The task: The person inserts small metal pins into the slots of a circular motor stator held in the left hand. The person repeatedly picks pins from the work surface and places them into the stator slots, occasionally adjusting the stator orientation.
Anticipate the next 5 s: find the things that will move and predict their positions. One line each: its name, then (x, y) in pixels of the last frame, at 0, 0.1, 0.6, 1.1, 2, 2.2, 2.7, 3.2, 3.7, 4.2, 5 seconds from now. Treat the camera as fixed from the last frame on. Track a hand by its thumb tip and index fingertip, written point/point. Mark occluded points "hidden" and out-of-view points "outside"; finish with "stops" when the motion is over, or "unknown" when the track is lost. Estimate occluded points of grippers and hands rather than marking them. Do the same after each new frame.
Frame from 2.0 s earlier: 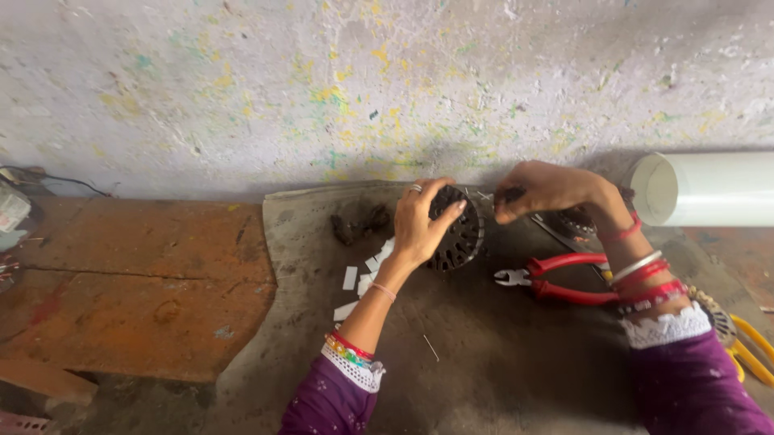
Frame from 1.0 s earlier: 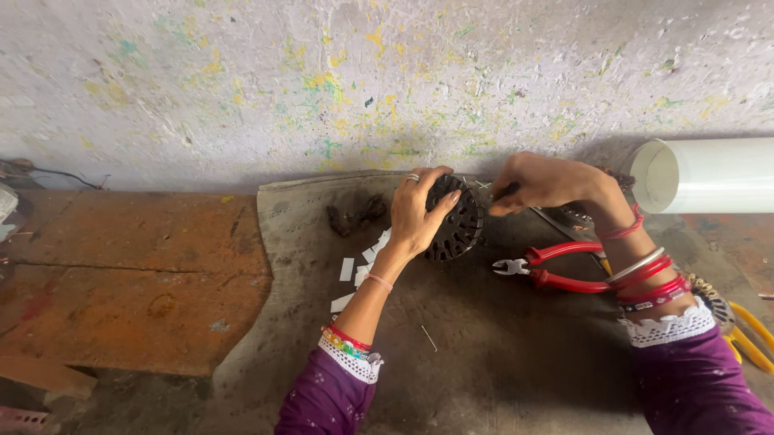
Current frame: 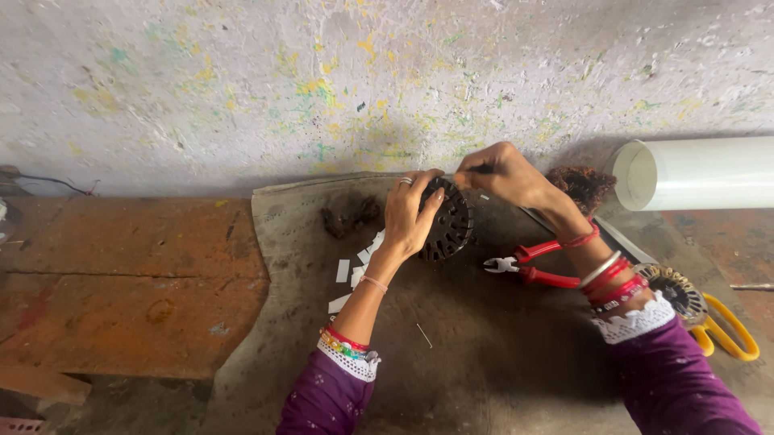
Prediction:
left hand: (443, 191)/(440, 173) (444, 192)/(440, 174) (449, 194)/(440, 176) (447, 195)/(439, 176) (468, 206)/(454, 168) (458, 204)/(453, 173) (449, 196)/(449, 178) (438, 194)/(442, 182) (447, 208)/(460, 183) (458, 218)/(457, 198) (466, 217)/(460, 206)
right hand: (459, 180)/(461, 187) (462, 183)/(457, 189) (475, 184)/(485, 210) (470, 182)/(471, 204) (479, 203)/(457, 182) (472, 219)/(445, 189) (466, 208)/(452, 185) (455, 210)/(443, 188) (459, 206)/(455, 198) (460, 196)/(461, 200) (497, 175)/(468, 206)

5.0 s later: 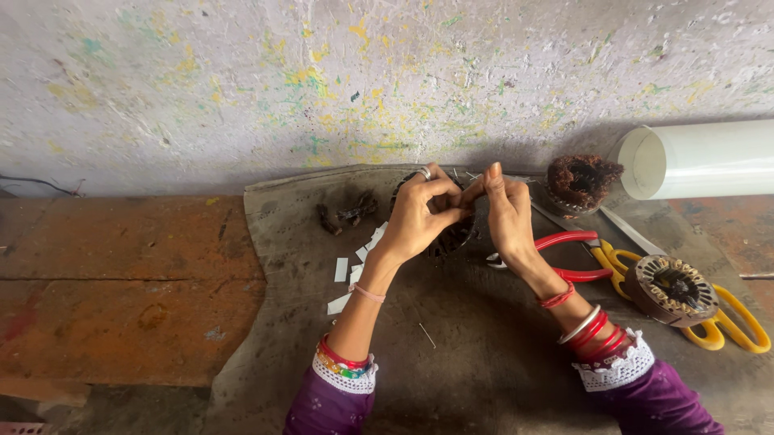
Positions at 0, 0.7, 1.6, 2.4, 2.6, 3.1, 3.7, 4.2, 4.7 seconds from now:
left hand: (464, 214)/(458, 203) (457, 209)/(455, 201) (445, 191)/(445, 190) (450, 199)/(448, 186) (442, 191)/(442, 183) (441, 182)/(436, 180) (443, 187)/(440, 182) (441, 186)/(443, 180) (443, 189)/(444, 176)
right hand: (496, 169)/(466, 202) (490, 168)/(464, 198) (489, 173)/(509, 158) (464, 189)/(471, 179) (468, 186)/(466, 173) (453, 198)/(456, 186) (470, 185)/(471, 182) (444, 211)/(459, 171) (485, 169)/(478, 163)

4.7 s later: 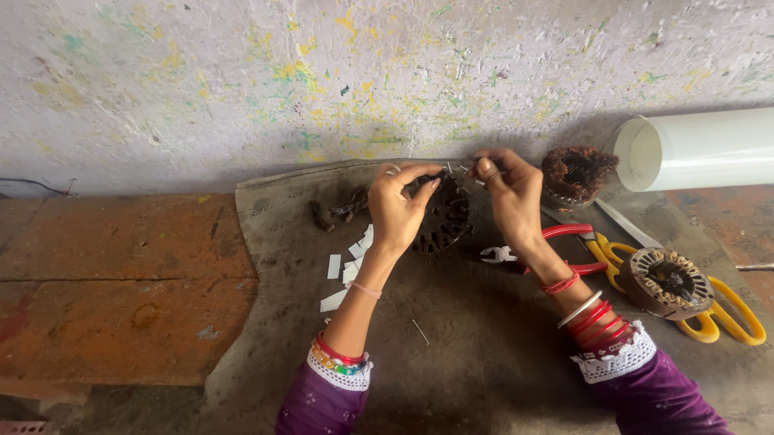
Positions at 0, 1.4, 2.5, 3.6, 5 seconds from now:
right hand: (479, 161)/(472, 155) (454, 169)/(450, 165) (465, 145)/(453, 148) (481, 203)/(476, 190) (487, 191)/(486, 197)

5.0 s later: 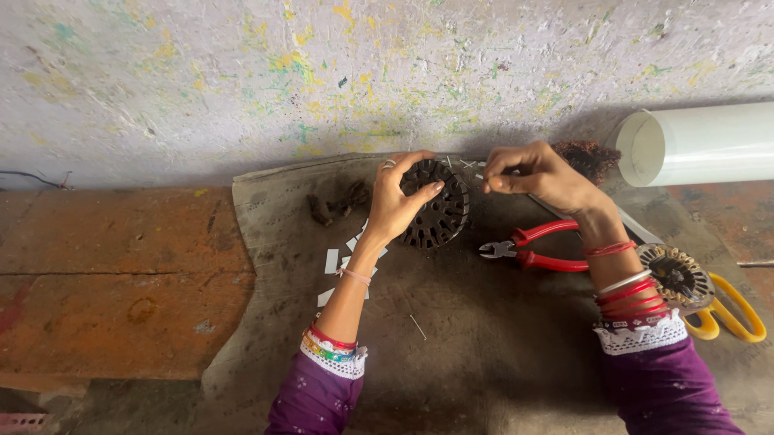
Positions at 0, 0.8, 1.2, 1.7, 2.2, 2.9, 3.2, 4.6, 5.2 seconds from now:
right hand: (491, 185)/(489, 191) (477, 180)/(468, 166) (484, 188)/(483, 180) (490, 167)/(483, 172) (493, 147)/(490, 150) (477, 199)/(476, 186) (480, 179)/(476, 177) (476, 201)/(474, 190) (469, 196)/(465, 193)

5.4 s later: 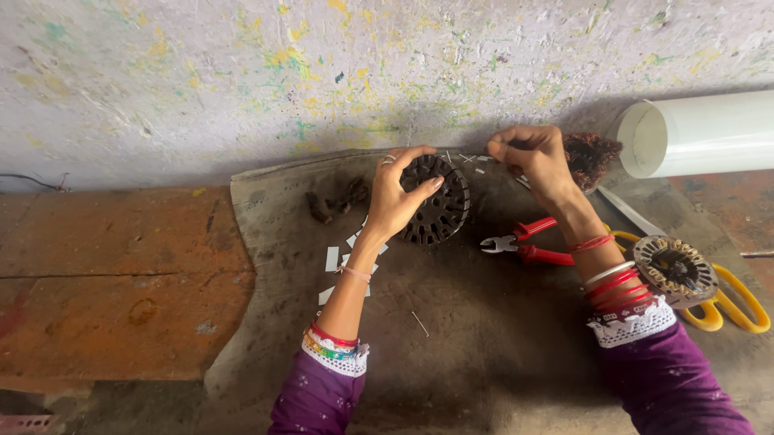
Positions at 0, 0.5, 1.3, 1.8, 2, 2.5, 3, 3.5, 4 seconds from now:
left hand: (441, 182)/(433, 154) (441, 181)/(432, 154) (440, 174)/(432, 169) (439, 178)/(440, 175) (443, 178)/(439, 177) (449, 176)/(443, 174) (426, 158)/(416, 153) (434, 172)/(418, 154) (439, 172)/(424, 149)
right hand: (491, 147)/(489, 147) (500, 153)/(488, 143) (460, 214)/(428, 163) (457, 206)/(440, 187) (459, 189)/(444, 172) (463, 195)/(443, 142) (487, 147)/(483, 156) (502, 156)/(496, 118) (465, 185)/(462, 191)

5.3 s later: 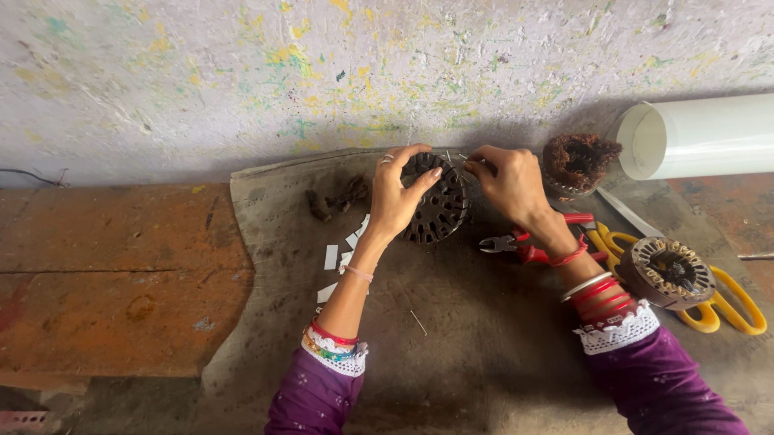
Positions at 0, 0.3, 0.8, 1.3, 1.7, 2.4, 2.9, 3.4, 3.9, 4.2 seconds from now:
right hand: (470, 162)/(471, 156) (473, 183)/(471, 180) (482, 173)/(479, 188) (525, 130)/(516, 136) (472, 188)/(473, 193) (475, 154)/(473, 161) (495, 136)/(488, 151) (472, 157)/(470, 171) (478, 156)/(474, 165) (491, 148)/(488, 159)

